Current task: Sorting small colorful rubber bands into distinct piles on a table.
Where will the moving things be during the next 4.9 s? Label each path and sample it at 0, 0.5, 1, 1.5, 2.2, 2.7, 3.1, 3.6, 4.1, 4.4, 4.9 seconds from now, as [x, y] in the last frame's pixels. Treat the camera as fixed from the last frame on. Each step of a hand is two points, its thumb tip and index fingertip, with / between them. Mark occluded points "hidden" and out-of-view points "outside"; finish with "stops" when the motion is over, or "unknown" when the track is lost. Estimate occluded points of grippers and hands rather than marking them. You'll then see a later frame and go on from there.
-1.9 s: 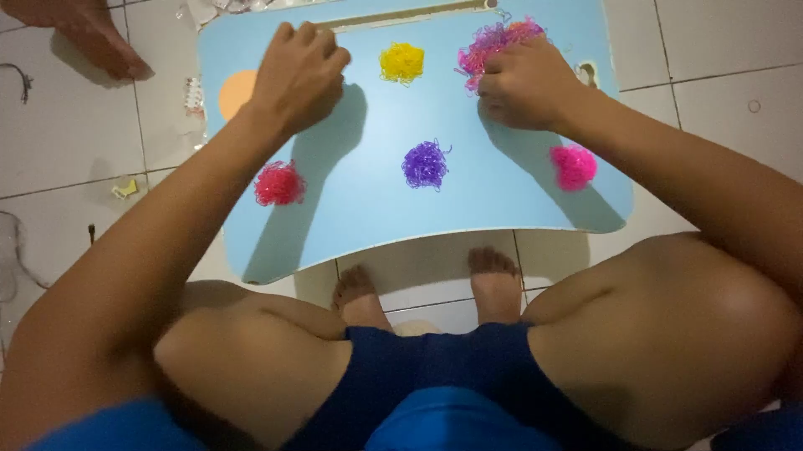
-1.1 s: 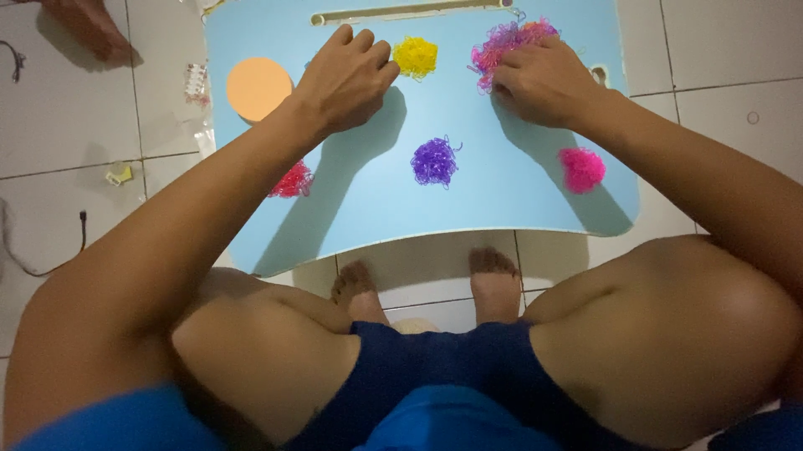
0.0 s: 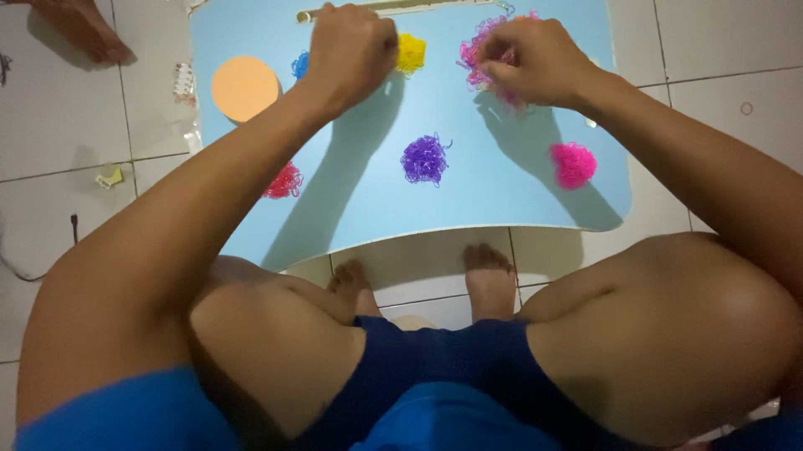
small purple rubber band: hidden hidden hidden hidden hidden hidden hidden hidden [547, 64] [493, 72] [498, 65]
left hand: [391, 37]/[387, 38] [387, 38]/[390, 24] [450, 133]/[467, 96] [447, 170]/[444, 146] [437, 180]/[453, 110] [443, 162]/[451, 131] [445, 167]/[451, 133] [445, 167]/[453, 134] [448, 149]/[458, 114] [474, 88]/[480, 62] [488, 66]/[497, 56]
right hand: [491, 70]/[485, 62] [514, 101]/[510, 92] [542, 116]/[542, 114] [563, 115]/[551, 110] [585, 87]/[574, 76] [575, 81]/[573, 77] [570, 66]/[569, 55] [569, 63]/[573, 60] [550, 67]/[558, 59] [512, 79]/[512, 77] [534, 74]/[531, 67]

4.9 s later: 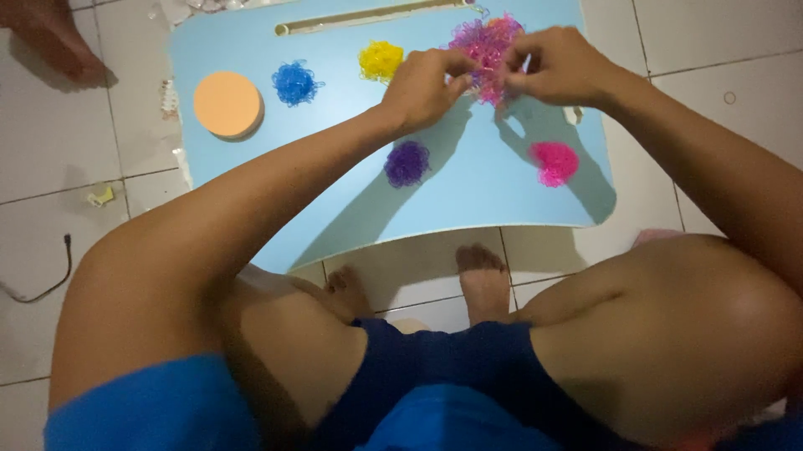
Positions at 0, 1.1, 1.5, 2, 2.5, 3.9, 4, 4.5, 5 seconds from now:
small red rubber band: hidden hidden hidden hidden hidden [358, 134] [312, 142] [267, 183] hidden
left hand: [466, 79]/[474, 69] [438, 163]/[433, 130] [440, 170]/[427, 154] [417, 135]/[406, 127] [417, 137]/[404, 130] [349, 131]/[352, 123] [303, 141]/[306, 124] [254, 182]/[250, 172] [291, 159]/[245, 150]
right hand: [510, 84]/[508, 77] [517, 79]/[511, 73] [483, 81]/[476, 81] [533, 108]/[519, 96] [521, 105]/[522, 94] [461, 118]/[456, 108] [471, 119]/[465, 105] [480, 121]/[479, 108] [493, 117]/[491, 102]

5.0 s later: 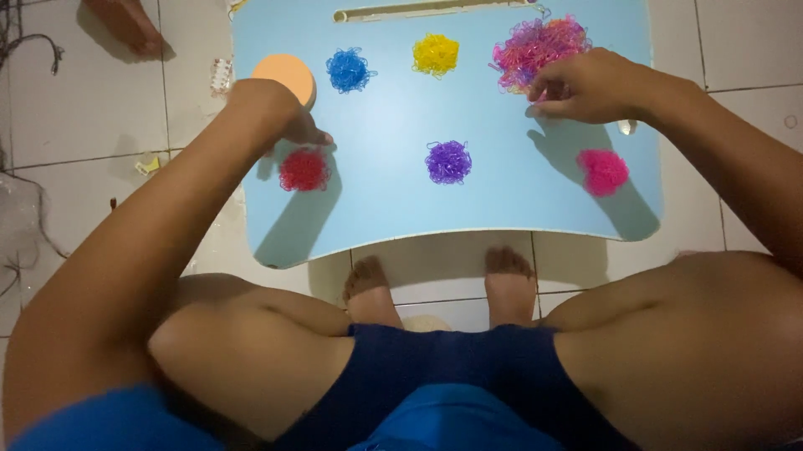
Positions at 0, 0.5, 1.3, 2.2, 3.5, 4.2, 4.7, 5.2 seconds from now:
small blue rubber band: hidden hidden hidden hidden [482, 135] [358, 70] hidden hidden
left hand: [329, 143]/[285, 131] [323, 149]/[279, 174] [332, 162]/[328, 125] [317, 183]/[324, 177] [479, 132]/[480, 123] [350, 41]/[352, 51] [330, 48]/[327, 52] [384, 85]/[372, 89]
right hand: [541, 113]/[540, 97] [544, 116]/[543, 102] [547, 116]/[541, 98] [566, 92]/[567, 85] [491, 138]/[489, 140] [557, 93]/[562, 81] [595, 93]/[585, 80] [567, 97]/[568, 93]

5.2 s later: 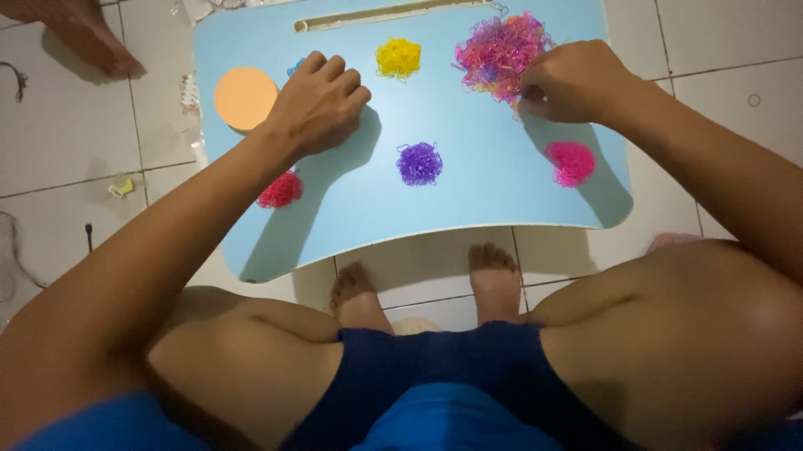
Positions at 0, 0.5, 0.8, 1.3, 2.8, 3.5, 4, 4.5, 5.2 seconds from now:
left hand: [359, 93]/[347, 98] [360, 103]/[353, 104] [362, 102]/[353, 103] [363, 106]/[354, 107] [372, 50]/[378, 41] [433, 173]/[442, 163] [417, 191]/[436, 166] stops
right hand: [539, 95]/[540, 92] [528, 109]/[534, 103] [526, 111]/[534, 101] [534, 100]/[534, 92] [527, 82]/[528, 72] [548, 88]/[534, 88] [584, 93]/[571, 87] [570, 63]/[562, 54] [556, 79]/[561, 63]

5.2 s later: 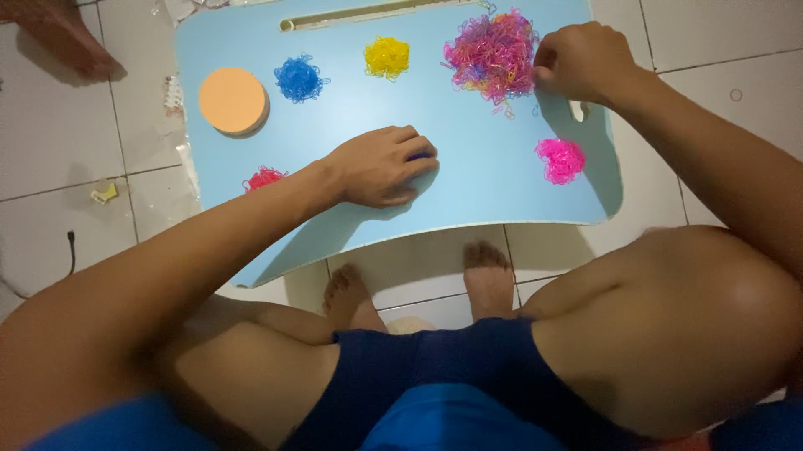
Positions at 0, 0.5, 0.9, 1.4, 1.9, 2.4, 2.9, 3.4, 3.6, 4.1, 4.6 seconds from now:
small pink rubber band: hidden hidden hidden hidden [532, 63] [558, 128] [550, 147] [549, 140] hidden hidden hidden
left hand: [412, 191]/[432, 163] [413, 194]/[433, 165] [408, 190]/[429, 162] [407, 193]/[426, 163] [408, 193]/[430, 165] [407, 192]/[435, 156] [408, 193]/[433, 156] [409, 192]/[433, 156] [410, 193]/[434, 156] [408, 196]/[433, 156] [410, 196]/[434, 132]
right hand: [543, 77]/[547, 61] [554, 70]/[557, 59] [563, 120]/[559, 107] [567, 108]/[555, 97] [545, 65]/[541, 56] [573, 130]/[562, 115] [569, 151]/[554, 135] [562, 146]/[558, 132] [558, 141]/[555, 133] [541, 65]/[542, 56] [560, 104]/[547, 87]

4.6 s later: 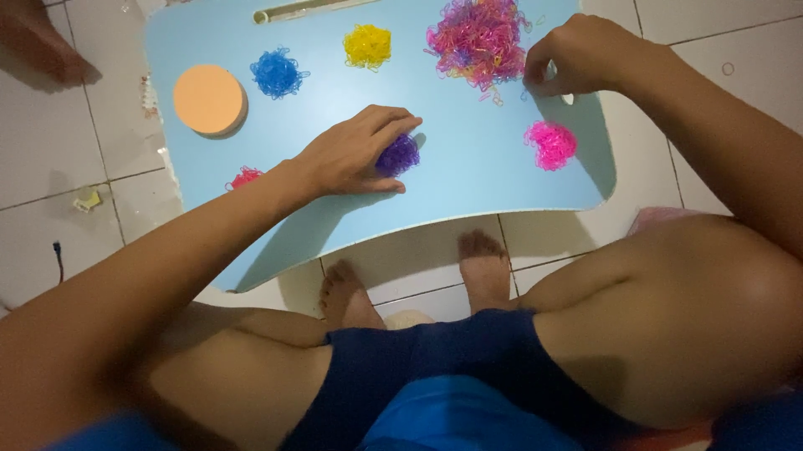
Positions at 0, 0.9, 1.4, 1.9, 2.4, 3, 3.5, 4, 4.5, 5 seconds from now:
left hand: [397, 188]/[419, 121] [403, 186]/[413, 123] [405, 187]/[415, 125] [406, 186]/[415, 123] [405, 186]/[415, 122] [402, 184]/[413, 116] [400, 178]/[421, 150] [380, 180]/[418, 129] [377, 183]/[412, 123] [377, 185]/[412, 123]
right hand: [547, 86]/[534, 69] [507, 84]/[502, 84] [507, 86]/[503, 84] [504, 91]/[502, 84] [504, 83]/[505, 79] [545, 105]/[543, 95] [546, 84]/[535, 76] [542, 66]/[529, 60] [568, 69]/[554, 55] [542, 71]/[537, 55]

